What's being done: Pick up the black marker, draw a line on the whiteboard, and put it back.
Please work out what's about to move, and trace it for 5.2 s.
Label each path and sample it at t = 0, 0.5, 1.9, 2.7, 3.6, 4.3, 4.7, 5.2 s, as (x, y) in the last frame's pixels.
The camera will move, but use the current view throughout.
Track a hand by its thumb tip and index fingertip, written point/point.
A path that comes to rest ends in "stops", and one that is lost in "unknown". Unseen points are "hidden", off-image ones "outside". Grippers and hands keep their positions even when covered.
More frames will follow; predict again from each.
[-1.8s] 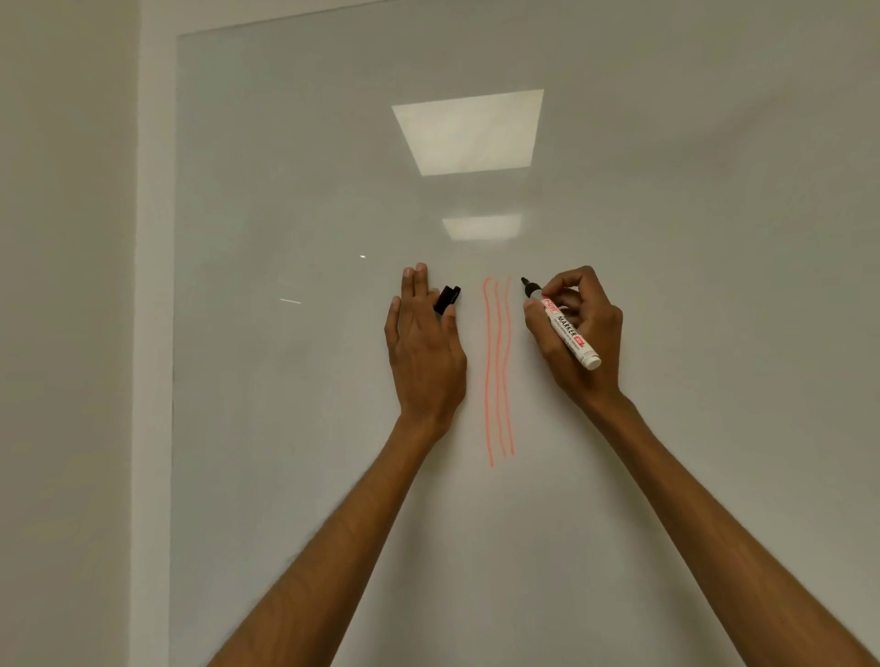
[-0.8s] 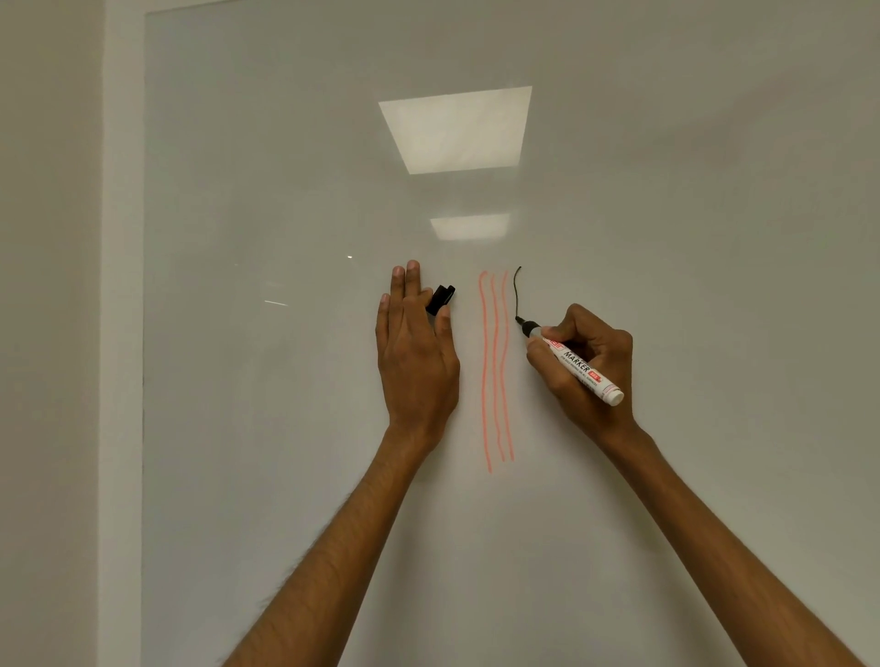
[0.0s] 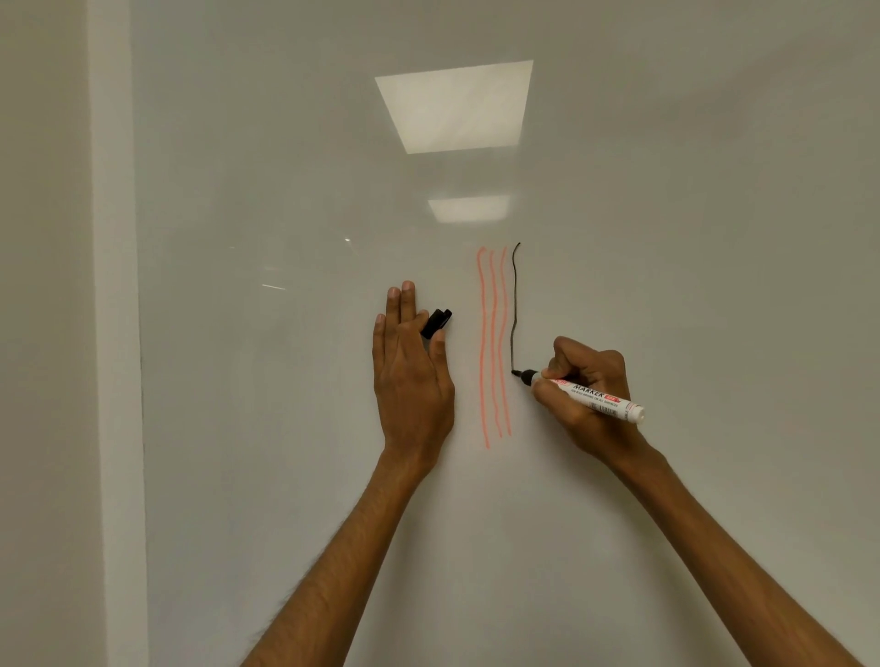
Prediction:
black whiteboard marker: (580, 395) (588, 438) (592, 327) (597, 410) (603, 274) (605, 350) (608, 395) (618, 447)
left hand: (432, 332)/(413, 291) (433, 333)/(420, 296) (432, 337)/(418, 305) (430, 339)/(416, 307) (429, 340)/(414, 309) (430, 341)/(414, 304) (430, 341)/(420, 312) (433, 342)/(411, 298)
right hand: (538, 374)/(569, 385) (543, 424)/(574, 433) (550, 307)/(567, 319) (547, 409)/(580, 419) (565, 249)/(581, 266) (558, 333)/(584, 346) (560, 379)/(584, 396) (570, 436)/(598, 449)

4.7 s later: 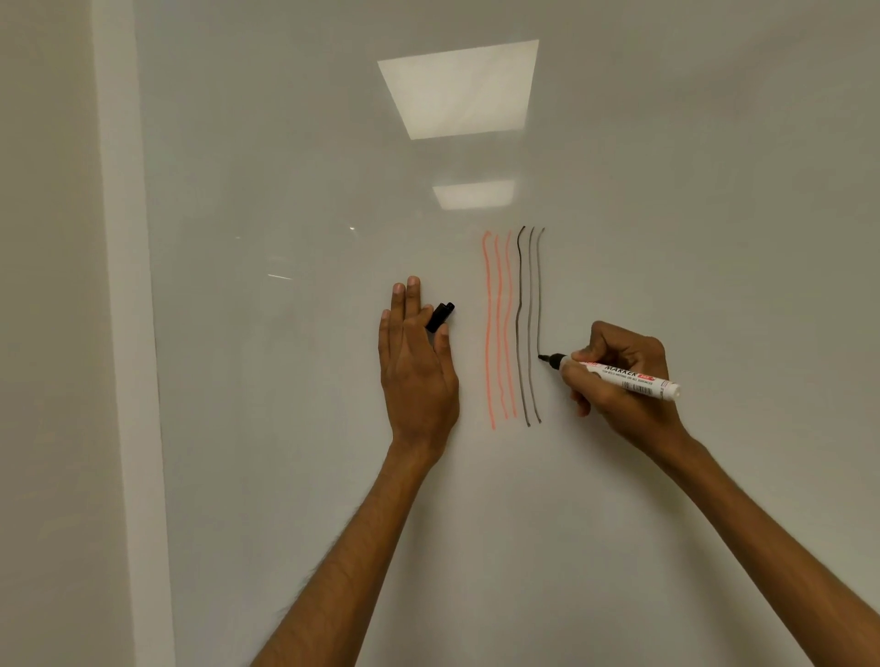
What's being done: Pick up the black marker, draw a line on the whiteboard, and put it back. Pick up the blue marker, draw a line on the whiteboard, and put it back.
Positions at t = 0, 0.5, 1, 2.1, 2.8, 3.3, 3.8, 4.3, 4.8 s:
black whiteboard marker: (612, 375) (622, 426) (622, 420) outside outside outside outside outside outside
black marker cap: (440, 316) (439, 317) (439, 345) outside outside outside outside outside outside
left hand: (436, 326)/(426, 296) (439, 326)/(418, 282) (433, 352)/(421, 308) outside outside outside outside outside outside
right hand: (565, 361)/(589, 377) (574, 416)/(602, 429) (569, 418)/(596, 425) outside outside outside outside outside outside

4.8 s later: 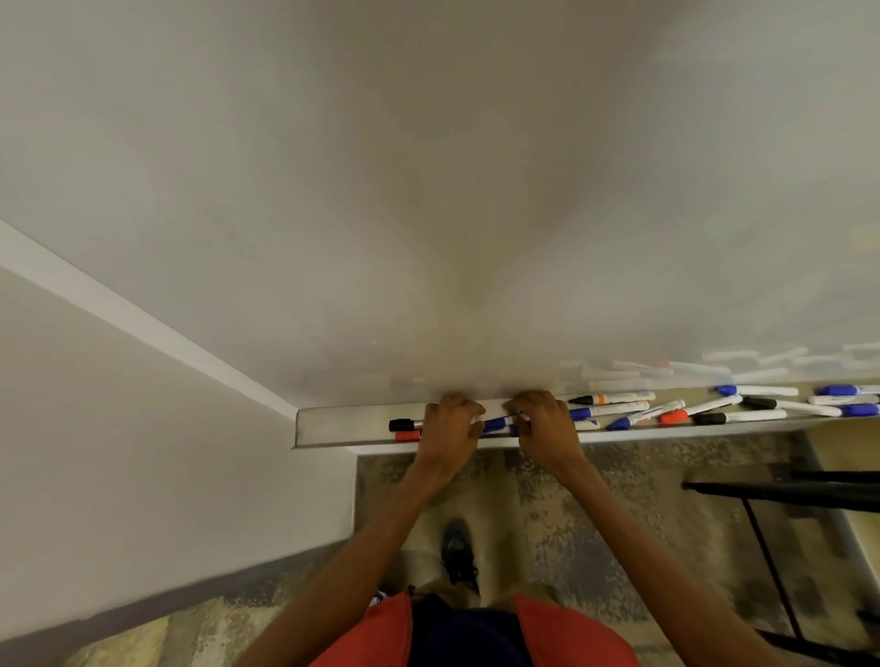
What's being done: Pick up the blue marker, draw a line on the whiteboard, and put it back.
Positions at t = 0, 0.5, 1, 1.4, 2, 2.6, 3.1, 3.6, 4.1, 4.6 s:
blue whiteboard marker: (517, 419) (521, 420) (564, 422) (620, 451) (680, 511) (817, 357) hidden hidden hidden hidden
blue marker cap: (494, 425) (501, 419) (538, 417) (593, 442) (646, 501) (731, 371) hidden hidden hidden hidden
left hand: (479, 419)/(482, 412) (493, 423)/(493, 413) (524, 422)/(534, 406) (579, 442)/(585, 427) (635, 505)/(637, 482) (725, 357)/(702, 355) unknown
right hand: (519, 422)/(508, 411) (529, 425)/(516, 417) (544, 420)/(542, 408) (598, 443)/(594, 432) (645, 498)/(670, 518) (790, 330)/(776, 342) unknown

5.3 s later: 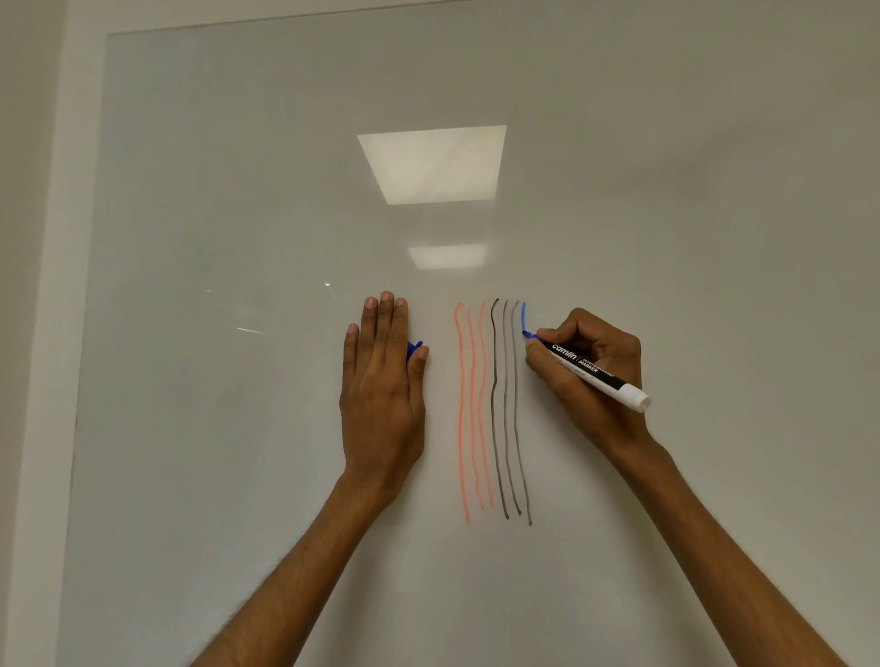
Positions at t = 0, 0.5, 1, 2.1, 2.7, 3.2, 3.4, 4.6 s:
blue whiteboard marker: (588, 373) (597, 421) (606, 472) (631, 480) (600, 337) (594, 346) (595, 362) (616, 473)
right hand: (531, 345)/(546, 354) (532, 393)/(550, 403) (536, 442)/(557, 455) (548, 462)/(581, 479) (543, 316)/(554, 320) (538, 324)/(549, 324) (538, 339)/(548, 342) (552, 456)/(563, 459)

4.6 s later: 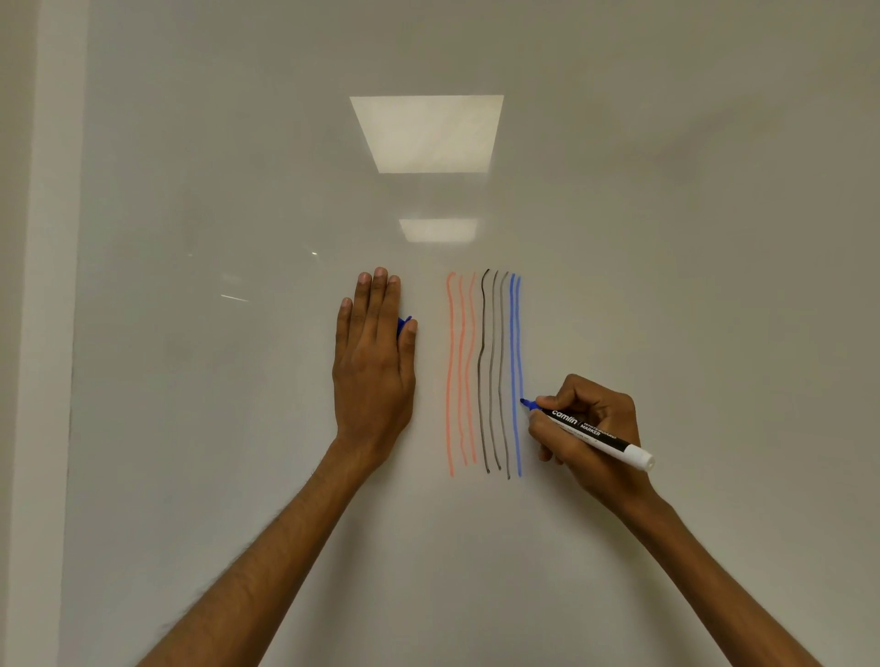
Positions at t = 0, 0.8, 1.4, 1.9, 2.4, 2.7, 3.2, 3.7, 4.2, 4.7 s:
blue whiteboard marker: (588, 433) (595, 486) (597, 384) (588, 306) (587, 319) (590, 337) (595, 379) (599, 422) (604, 474) (607, 504)
left hand: (403, 322)/(381, 278) (401, 324)/(381, 279) (403, 324)/(381, 280) (403, 325)/(382, 281) (403, 331)/(383, 281) (403, 333)/(382, 282) (404, 335)/(381, 284) (404, 337)/(381, 286) (403, 340)/(380, 289) (404, 341)/(379, 298)
right hand: (532, 417)/(541, 420) (536, 475)/(554, 481) (542, 370)/(548, 373) (539, 285)/(544, 288) (537, 299)/(545, 303) (537, 319)/(545, 323) (542, 360)/(552, 366) (544, 403)/(556, 409) (546, 456)/(559, 463) (551, 488)/(566, 497)

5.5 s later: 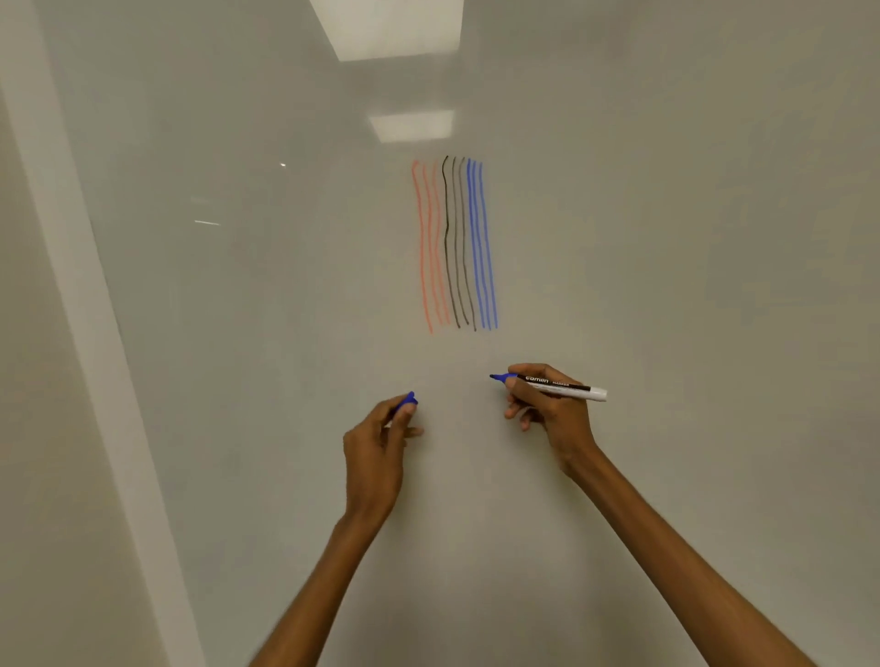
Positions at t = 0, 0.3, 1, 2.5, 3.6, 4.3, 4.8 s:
blue whiteboard marker: (550, 386) (546, 461) (545, 591) outside outside outside outside
blue marker cap: (406, 403) (459, 495) (506, 621) outside outside outside outside
left hand: (408, 406)/(415, 398) (453, 500)/(463, 493) (499, 617)/(509, 623) outside outside outside outside
right hand: (509, 383)/(507, 375) (516, 459)/(503, 467) (510, 598)/(507, 607) outside outside outside outside

